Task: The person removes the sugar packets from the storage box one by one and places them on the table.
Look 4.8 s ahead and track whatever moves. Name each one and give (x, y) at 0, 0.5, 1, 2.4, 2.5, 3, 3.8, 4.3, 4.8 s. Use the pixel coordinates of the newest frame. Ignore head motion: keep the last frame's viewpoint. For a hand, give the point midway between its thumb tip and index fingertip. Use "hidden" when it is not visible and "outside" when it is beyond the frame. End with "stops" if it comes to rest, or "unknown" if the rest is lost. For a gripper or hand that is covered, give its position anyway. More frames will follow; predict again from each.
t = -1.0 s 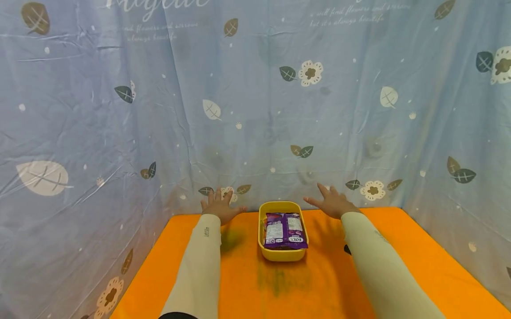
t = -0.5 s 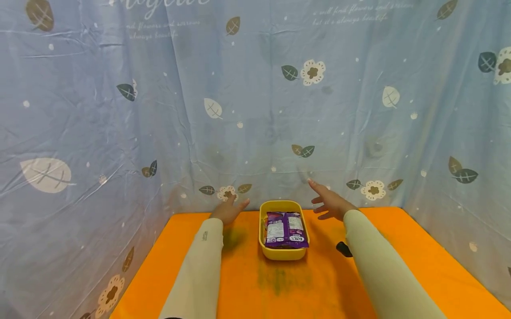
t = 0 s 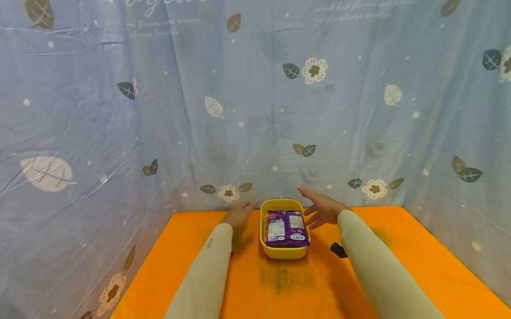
purple candy packet: (287, 229) (284, 228) (281, 226) (281, 218) (281, 218) (284, 213) (325, 205) (323, 217) (322, 219)
left hand: (254, 203) (267, 221) (266, 221) stops
right hand: (303, 192) (297, 201) (286, 208) (286, 209) (287, 209) (289, 204) (333, 198) (331, 210) (331, 213)

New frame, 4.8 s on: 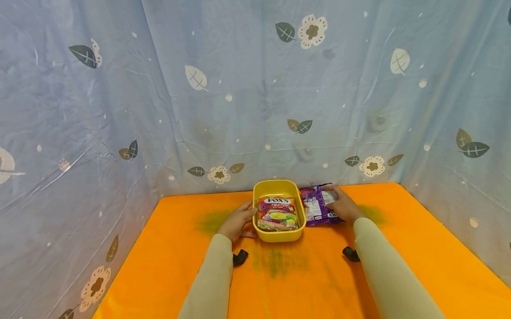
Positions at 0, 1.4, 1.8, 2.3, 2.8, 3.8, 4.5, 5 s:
right hand: (328, 196) (324, 185) (304, 186) (285, 194) (278, 202) (283, 201) (283, 201) (278, 204)

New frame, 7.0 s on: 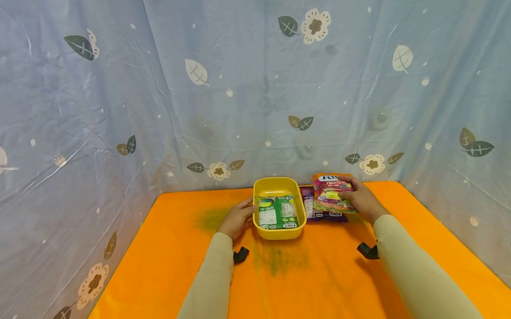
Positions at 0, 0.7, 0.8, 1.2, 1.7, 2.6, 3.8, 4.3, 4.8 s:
red and orange fruit candy packet: (334, 193) (357, 200) (360, 201) (359, 203) (358, 204) (362, 202) stops
right hand: (342, 183) (364, 191) (365, 192) (366, 196) (369, 197) (359, 180) (299, 174) (281, 186) (277, 193)

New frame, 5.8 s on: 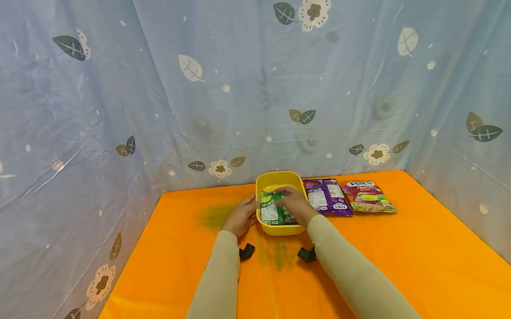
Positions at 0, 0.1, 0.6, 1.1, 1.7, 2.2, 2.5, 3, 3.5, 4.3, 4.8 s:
green candy packet: (279, 208) (279, 208) (279, 207) (278, 201) (279, 195) (282, 188) (286, 184) (304, 183) (324, 188) (339, 216) (339, 231)
right hand: (276, 198) (275, 200) (275, 199) (278, 190) (279, 186) (284, 178) (289, 174) (308, 171) (327, 176) (340, 202) (340, 215)

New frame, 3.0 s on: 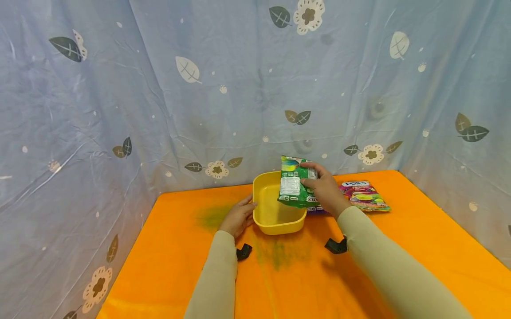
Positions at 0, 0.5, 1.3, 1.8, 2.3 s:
green candy packet: (300, 183) (320, 188) (334, 215) (335, 229) (338, 234)
right hand: (304, 171) (323, 175) (336, 201) (336, 214) (337, 219)

